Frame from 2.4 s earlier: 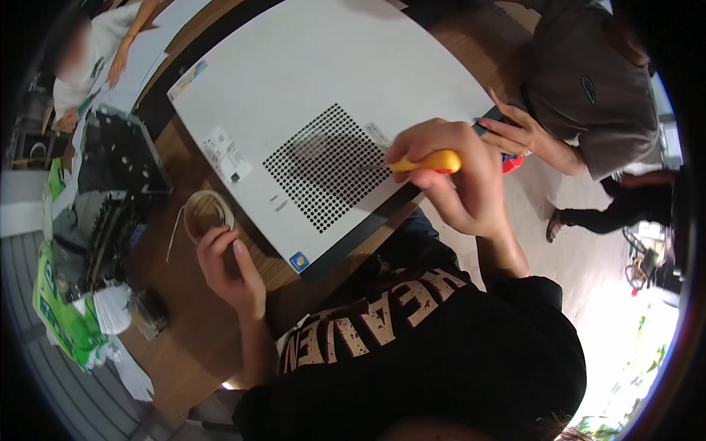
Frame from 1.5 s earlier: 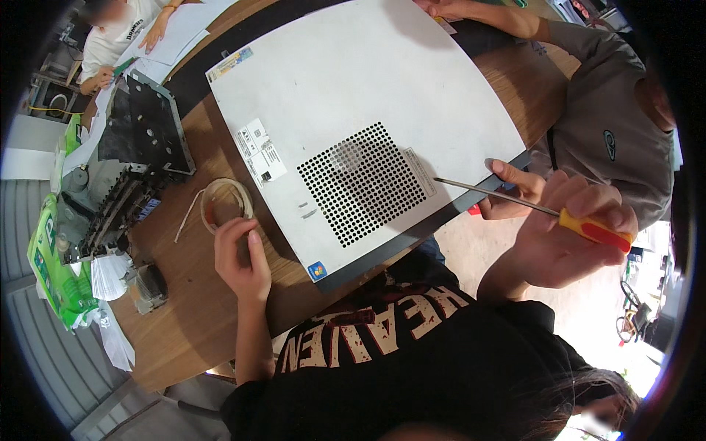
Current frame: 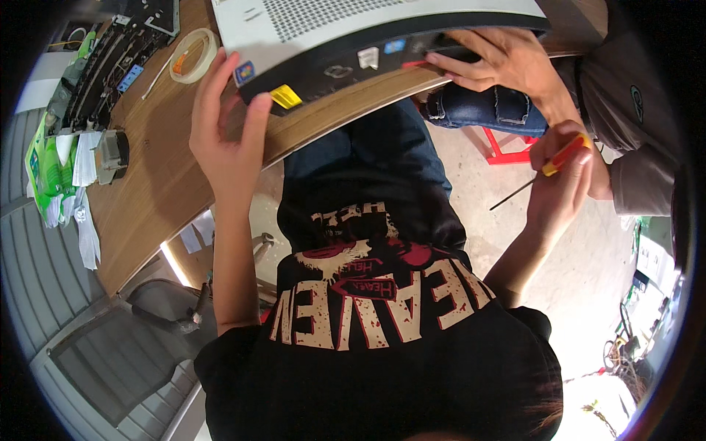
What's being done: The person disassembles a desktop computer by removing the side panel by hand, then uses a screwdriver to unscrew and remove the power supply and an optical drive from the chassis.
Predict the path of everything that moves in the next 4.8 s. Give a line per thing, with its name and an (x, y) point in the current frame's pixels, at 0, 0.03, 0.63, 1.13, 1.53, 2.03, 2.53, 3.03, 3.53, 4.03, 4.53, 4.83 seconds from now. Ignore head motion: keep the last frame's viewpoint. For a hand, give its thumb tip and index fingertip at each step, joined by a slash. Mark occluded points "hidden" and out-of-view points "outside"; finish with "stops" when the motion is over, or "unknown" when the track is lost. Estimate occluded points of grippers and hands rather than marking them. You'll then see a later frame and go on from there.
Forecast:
yellow and red screwdriver: (548, 170) (542, 169) (460, 136) (441, 143) (443, 136) (509, 106) (548, 66) (544, 64) outside outside outside outside
desktop computer chassis: (370, 44) (370, 44) (370, 44) (370, 44) (370, 44) (370, 44) outside outside stops
left hand: (267, 97)/(233, 60) (271, 101)/(232, 62) (253, 112)/(229, 86) (234, 131)/(213, 105) (229, 122)/(214, 95) (291, 86)/(263, 54) (291, 92)/(268, 90) (258, 31)/(266, 8) (225, 31)/(234, 23) (229, 31)/(236, 23) (256, 35)/(259, 30) (253, 34)/(251, 18)
right hand: (587, 146)/(554, 121) (576, 143)/(544, 122) (447, 139)/(443, 128) (427, 151)/(434, 144) (429, 139)/(433, 135) (488, 86)/(491, 78) (532, 39)/(540, 22) (592, 52)/(531, 39) outside outside outside unknown

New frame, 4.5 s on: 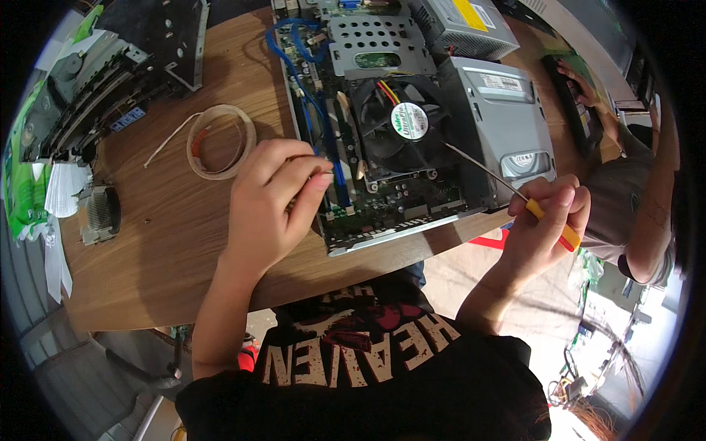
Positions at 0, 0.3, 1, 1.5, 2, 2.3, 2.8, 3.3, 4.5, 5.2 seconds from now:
yellow and red screwdriver: (532, 205) (585, 204) (584, 218) (523, 244) (443, 301) (430, 292) (420, 287) (478, 289) (559, 219) (571, 228)
desktop computer chassis: (419, 116) (419, 116) (428, 122) (424, 178) (416, 202) (425, 209) (423, 211) (423, 211) (414, 154) (367, 171)
left hand: (316, 172)/(321, 166) (319, 179)/(323, 160) (343, 250)/(330, 232) (338, 236)/(326, 226) (325, 231)/(316, 210) (326, 228)/(326, 212) (285, 228)/(279, 212) (287, 233)/(286, 205) (258, 229)/(293, 266) (125, 232)/(172, 246)
right hand: (568, 187)/(551, 207) (606, 214)/(590, 194) (608, 213)/(592, 183) (556, 256)/(551, 226) (443, 314)/(442, 303) (422, 291)/(420, 288) (413, 293)/(414, 279) (475, 295)/(472, 278) (551, 193)/(551, 198) (552, 204)/(555, 219)

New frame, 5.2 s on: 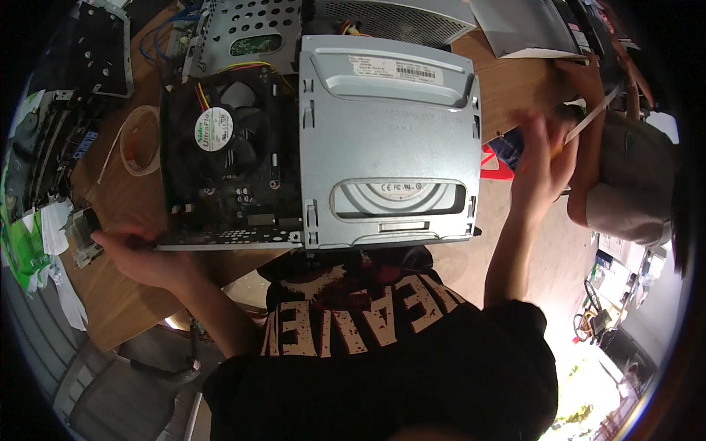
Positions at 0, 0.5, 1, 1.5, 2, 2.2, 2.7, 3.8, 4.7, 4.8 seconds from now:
yellow and red screwdriver: (565, 141) (540, 61) (508, 4) (561, 68) (565, 165) (561, 188) (540, 184) (465, 192) (582, 196) (580, 205)
desktop computer chassis: (314, 116) (306, 91) (337, 105) (361, 94) (337, 96) (332, 97) (321, 134) (353, 129) stops
left hand: (94, 239)/(134, 238) (174, 216)/(126, 219) (170, 191)/(130, 188) (164, 77)/(151, 57) (150, 33)/(141, 23) (147, 28)/(139, 20) (123, 33)/(107, 23) (125, 44)/(132, 27) (458, 242)/(492, 194) (457, 243)/(496, 196)
right hand: (534, 113)/(542, 132) outside (474, 1)/(492, 11) (539, 50)/(550, 76) (540, 153)/(549, 168) (534, 163)/(550, 187) (560, 178)/(531, 172) (463, 188)/(462, 171) (626, 253)/(630, 243) (618, 263)/(619, 254)

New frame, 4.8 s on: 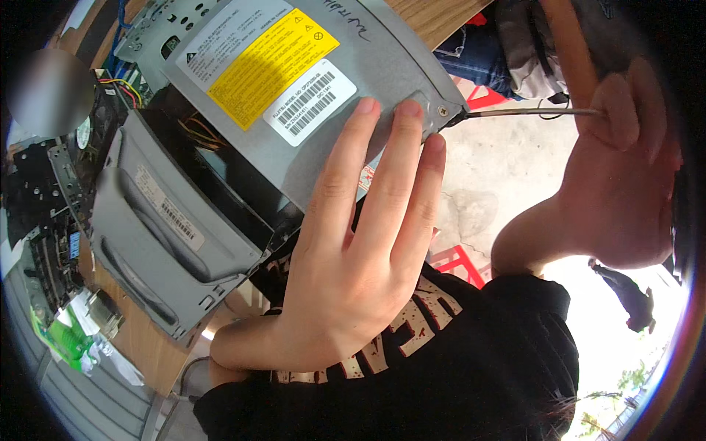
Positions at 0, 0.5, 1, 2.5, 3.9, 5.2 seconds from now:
yellow and red screwdriver: (590, 112) (594, 114) (573, 104) hidden hidden (594, 204)
left hand: (408, 229)/(432, 147) (404, 228)/(422, 138) (410, 207)/(431, 111) (449, 78)/(439, 54) (460, 145)/(479, 120) (504, 131)/(504, 102)

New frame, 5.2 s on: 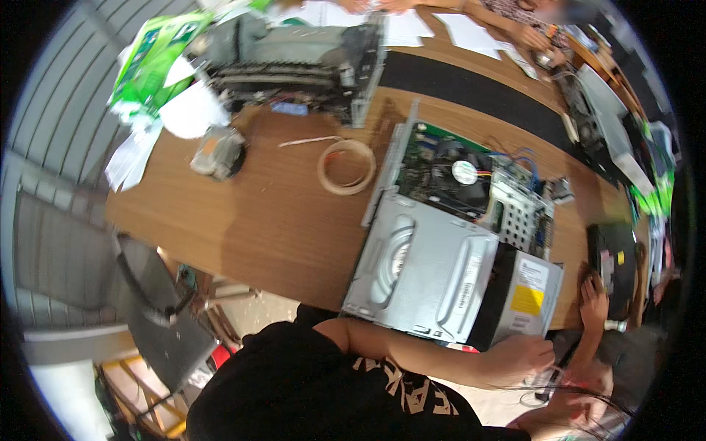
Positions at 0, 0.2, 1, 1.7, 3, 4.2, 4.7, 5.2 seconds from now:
yellow and red screwdriver: (555, 380) (565, 369) (496, 348) (480, 325) hidden hidden (617, 241) (617, 241)
green-handled screwdriver: (644, 286) (644, 286) (644, 286) hidden (586, 378) (588, 376) (591, 373) (593, 370)
left hand: (531, 368)/(540, 359) (526, 370)/(538, 360) (537, 354)/(548, 352) (513, 350)/(519, 350) (511, 344)/(527, 336) (526, 373)/(559, 344) (533, 373)/(560, 345) (534, 379)/(556, 354)
right hand: (560, 411)/(582, 371) (584, 405)/(588, 383) (561, 253)/(565, 254) (559, 307)/(560, 295) (603, 418)/(595, 385) (592, 432)/(593, 379) (598, 419)/(591, 373) (589, 422)/(588, 389)

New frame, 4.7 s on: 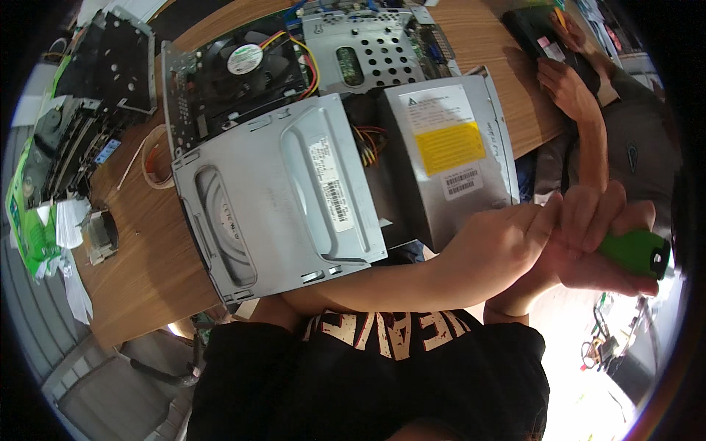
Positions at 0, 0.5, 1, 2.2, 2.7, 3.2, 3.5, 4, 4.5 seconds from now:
green-handled screwdriver: (623, 249) (629, 251) (603, 237) (634, 236) (598, 241) (590, 216) (584, 209) (619, 262) (598, 240)
left hand: (531, 240)/(551, 190) (535, 249)/(552, 205) (512, 218)/(550, 182) (486, 214)/(513, 155) (480, 213)/(507, 156) (473, 221)/(508, 159) (489, 211)/(502, 171) (486, 213)/(502, 168) (484, 207)/(498, 163)
right hand: (648, 304)/(618, 231) (637, 308)/(623, 266) (667, 287)/(675, 221) (637, 222)/(635, 208) (654, 281)/(644, 269) (669, 250)/(660, 242) (662, 303)/(643, 278) (626, 338)/(618, 320) (656, 305)/(663, 268)

